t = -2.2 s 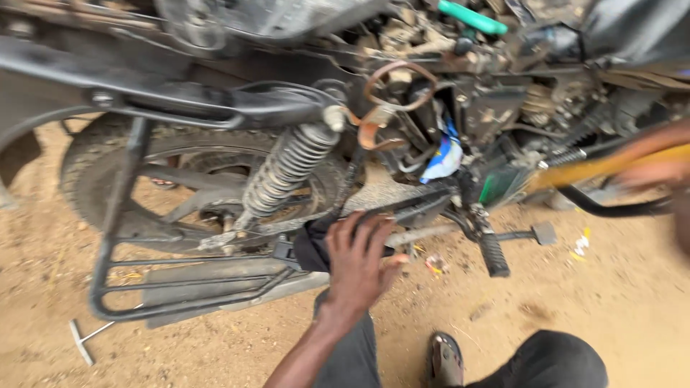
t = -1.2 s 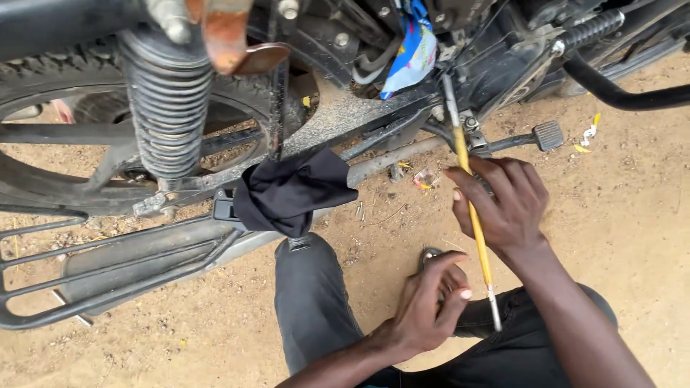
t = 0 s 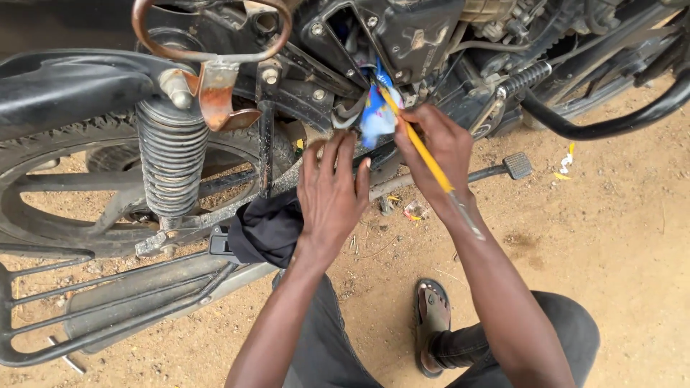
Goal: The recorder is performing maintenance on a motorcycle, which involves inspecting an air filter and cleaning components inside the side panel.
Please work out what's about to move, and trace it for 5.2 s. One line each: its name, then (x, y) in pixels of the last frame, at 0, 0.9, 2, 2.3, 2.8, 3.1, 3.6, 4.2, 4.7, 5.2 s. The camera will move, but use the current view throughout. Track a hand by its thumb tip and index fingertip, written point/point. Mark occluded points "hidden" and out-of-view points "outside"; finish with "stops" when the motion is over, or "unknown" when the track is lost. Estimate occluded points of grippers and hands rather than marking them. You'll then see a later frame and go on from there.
long yellow screwdriver shaft: (425, 153) (382, 103) (440, 165) (490, 255) (496, 269) (472, 210) (417, 170) (396, 142) (391, 120) (406, 128)
blue patterned cloth: (378, 108) (370, 54) (387, 82) (394, 150) (387, 168) (387, 126) (377, 91) (383, 99) (389, 90) (385, 88)
left hand: (366, 166)/(348, 136) (382, 152)/(369, 120) (370, 104)/(376, 76) (397, 178)/(401, 170) (365, 156)/(372, 137) (370, 112)/(376, 79) (381, 128)/(381, 102) (381, 109)/(381, 89) (389, 118)/(386, 99) (402, 120)/(398, 105)
right hand: (396, 123)/(403, 117) (368, 75)/(376, 73) (411, 133)/(417, 134) (450, 221)/(455, 215) (465, 241)/(469, 231) (436, 178)/(443, 166) (399, 135)/(403, 132) (393, 177)/(403, 162) (393, 147)/(393, 134) (425, 146)/(414, 135)

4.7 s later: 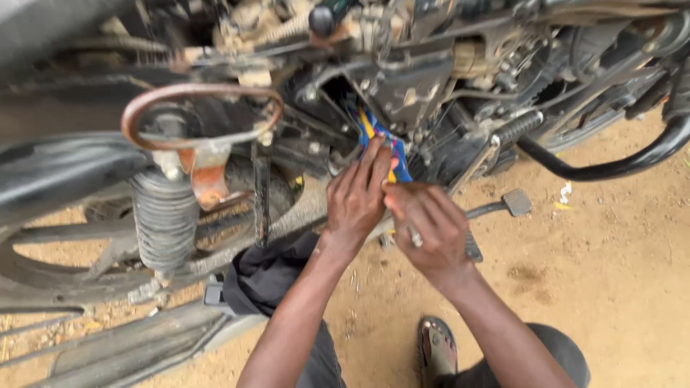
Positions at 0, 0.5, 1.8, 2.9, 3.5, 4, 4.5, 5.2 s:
long yellow screwdriver shaft: (388, 172) (404, 176) (394, 194) (404, 193) (408, 191) (414, 182) (410, 179) (388, 185)
blue patterned cloth: (385, 143) (381, 139) (400, 160) (401, 161) (410, 157) (400, 156) (402, 148) (382, 148)
left hand: (386, 166)/(383, 148) (399, 168)/(394, 154) (380, 153)/(373, 136) (390, 171)/(396, 153) (376, 148)/(382, 137) (407, 166)/(402, 144) (403, 154)/(388, 132) (400, 174)/(383, 149)
right hand: (391, 199)/(390, 186) (423, 195)/(412, 182) (391, 187)/(376, 184) (405, 202)/(393, 197) (400, 178)/(407, 209) (418, 189)/(420, 218) (413, 244)/(422, 203) (394, 199)/(395, 198)

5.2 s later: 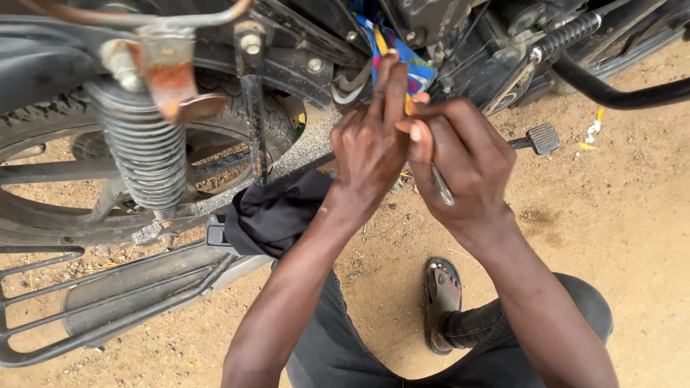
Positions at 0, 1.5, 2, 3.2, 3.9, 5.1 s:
long yellow screwdriver shaft: (406, 102) (574, 182) (556, 197) (549, 178) (448, 168) (409, 75)
blue patterned cloth: (399, 58) (426, 207) (403, 264) (475, 129) (420, 120) (404, 53)
left hand: (419, 95)/(399, 62) (399, 257)/(423, 238) (399, 222)/(398, 216) (546, 272)/(518, 232) (395, 97)/(391, 69) (412, 80)/(366, 23)
right hand: (413, 119)/(414, 119) (684, 208)/(612, 218) (683, 220)/(620, 228) (649, 227)/(597, 217) (464, 225)/(467, 208) (420, 111)/(411, 87)

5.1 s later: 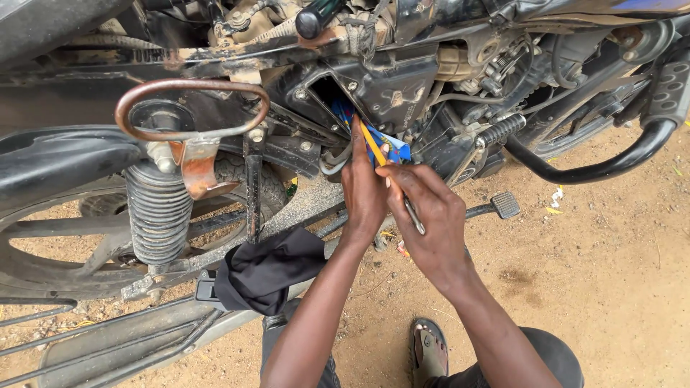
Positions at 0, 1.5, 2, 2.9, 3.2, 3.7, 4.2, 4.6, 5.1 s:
long yellow screwdriver shaft: (379, 160) (395, 190) (436, 269) (417, 257) (419, 256) (415, 231) (418, 199) (409, 178) (390, 153)
blue patterned cloth: (377, 140) (369, 146) (376, 204) (353, 200) (357, 192) (372, 170) (383, 168) (380, 152) (373, 143)
left hand: (387, 158)/(348, 116) (390, 176)/(365, 135) (399, 241)/(416, 207) (322, 189)/(317, 183) (350, 212)/(354, 188) (357, 183)/(358, 169) (382, 184)/(369, 154) (396, 186)/(369, 146) (401, 174)/(398, 168)
right hand: (389, 187)/(381, 168) (400, 204)/(386, 181) (441, 273)/(432, 251) (465, 270)/(425, 263) (452, 296)/(417, 277) (433, 293)/(413, 265) (450, 219)/(415, 216) (431, 180)/(409, 172) (400, 154)/(381, 160)

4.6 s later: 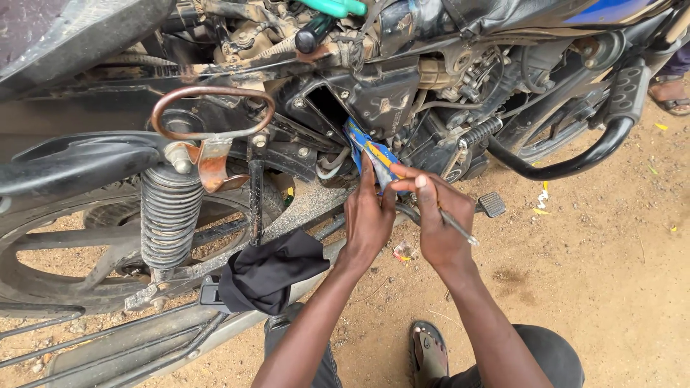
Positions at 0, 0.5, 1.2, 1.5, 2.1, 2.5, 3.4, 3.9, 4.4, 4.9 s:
long yellow screwdriver shaft: (399, 176) (381, 153) (366, 163) (361, 169) (366, 154) (356, 152) (366, 151) (376, 182) (364, 160) (372, 187)
blue patterned cloth: (372, 155) (365, 147) (364, 138) (367, 142) (365, 138) (363, 137) (367, 137) (365, 149) (356, 144) (364, 153)
left hand: (388, 187)/(362, 151) (392, 176)/(390, 171) (361, 164)/(350, 140) (351, 168)/(350, 137) (357, 161)/(349, 126) (354, 154)/(339, 123) (356, 155)/(349, 125) (360, 177)/(358, 148) (357, 179)/(347, 135) (355, 173)/(350, 144)
right hand: (419, 176)/(399, 171) (390, 153)/(373, 160) (365, 167)/(361, 167) (355, 184)/(360, 173) (365, 165)/(358, 160) (358, 167)/(349, 153) (371, 163)/(360, 149) (377, 202)/(366, 178) (371, 179)/(357, 159) (371, 202)/(367, 187)

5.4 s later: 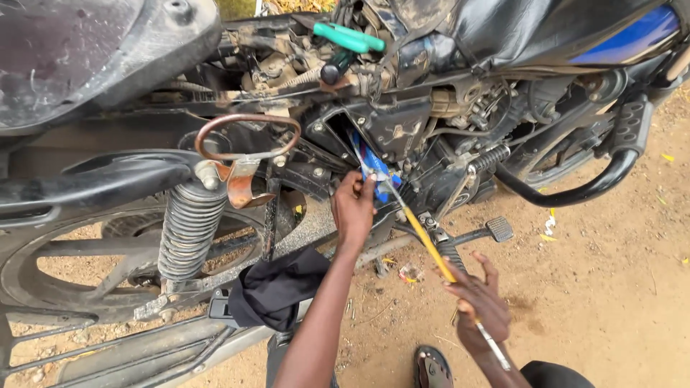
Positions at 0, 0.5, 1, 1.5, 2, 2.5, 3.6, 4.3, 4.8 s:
long yellow screwdriver shaft: (441, 265) (496, 269) (502, 270) (510, 273) (510, 288) (441, 269) (447, 260) (412, 281) (412, 260)
blue patterned cloth: (374, 172) (394, 308) (380, 311) (394, 267) (366, 241) (385, 235) (390, 217) (410, 235) (402, 224)
left hand: (371, 181)/(372, 183) (386, 281)/(376, 288) (375, 288)/(377, 284) (373, 251)/(373, 245) (361, 213)/(362, 204) (464, 294)/(484, 289) (393, 245)/(397, 247) (384, 194)/(395, 198) (386, 184)/(392, 189)
right hand: (457, 306)/(445, 286) (538, 279)/(509, 274) (555, 275)/(519, 276) (568, 280)/(527, 281) (565, 276)/(530, 292) (493, 278)/(469, 279) (512, 275)/(483, 279) (402, 324)/(411, 299) (402, 292)/(401, 276)

